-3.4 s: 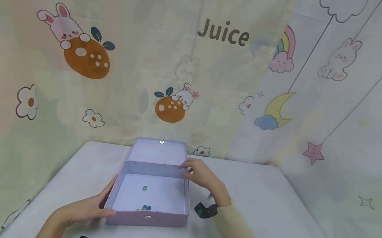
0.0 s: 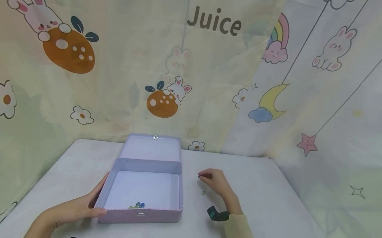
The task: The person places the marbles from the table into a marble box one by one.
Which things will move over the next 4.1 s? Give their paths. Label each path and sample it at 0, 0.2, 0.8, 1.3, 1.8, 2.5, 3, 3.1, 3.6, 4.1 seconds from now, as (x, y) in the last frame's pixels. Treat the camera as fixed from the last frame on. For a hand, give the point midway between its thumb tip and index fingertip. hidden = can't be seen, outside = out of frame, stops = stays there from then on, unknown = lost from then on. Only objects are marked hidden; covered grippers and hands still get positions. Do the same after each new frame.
dark blue glass marble: (199, 177) (197, 175) (186, 175) (175, 174) (168, 176) hidden hidden hidden hidden (158, 180)
right hand: (200, 178) (197, 177) (186, 177) (175, 177) (170, 180) (167, 185) (167, 183) (167, 183) (164, 182) (174, 168)

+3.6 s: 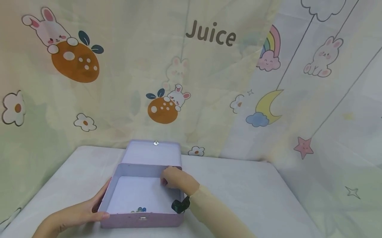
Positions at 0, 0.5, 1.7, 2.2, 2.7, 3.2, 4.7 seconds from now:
clear yellowish glass marble: (203, 196) (203, 196) (203, 196) hidden hidden hidden (191, 179)
right hand: (165, 186) (175, 171) (203, 193) (203, 195) (204, 193) (203, 192) (191, 181)

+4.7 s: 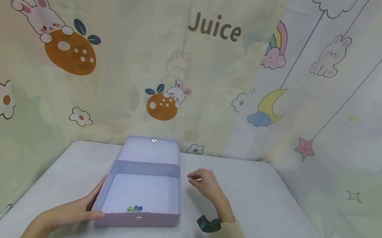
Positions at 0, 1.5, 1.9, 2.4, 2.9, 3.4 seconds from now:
clear yellowish glass marble: (190, 179) hidden hidden hidden hidden (160, 185)
right hand: (190, 181) (170, 179) (168, 179) (166, 184) (163, 186) (166, 182)

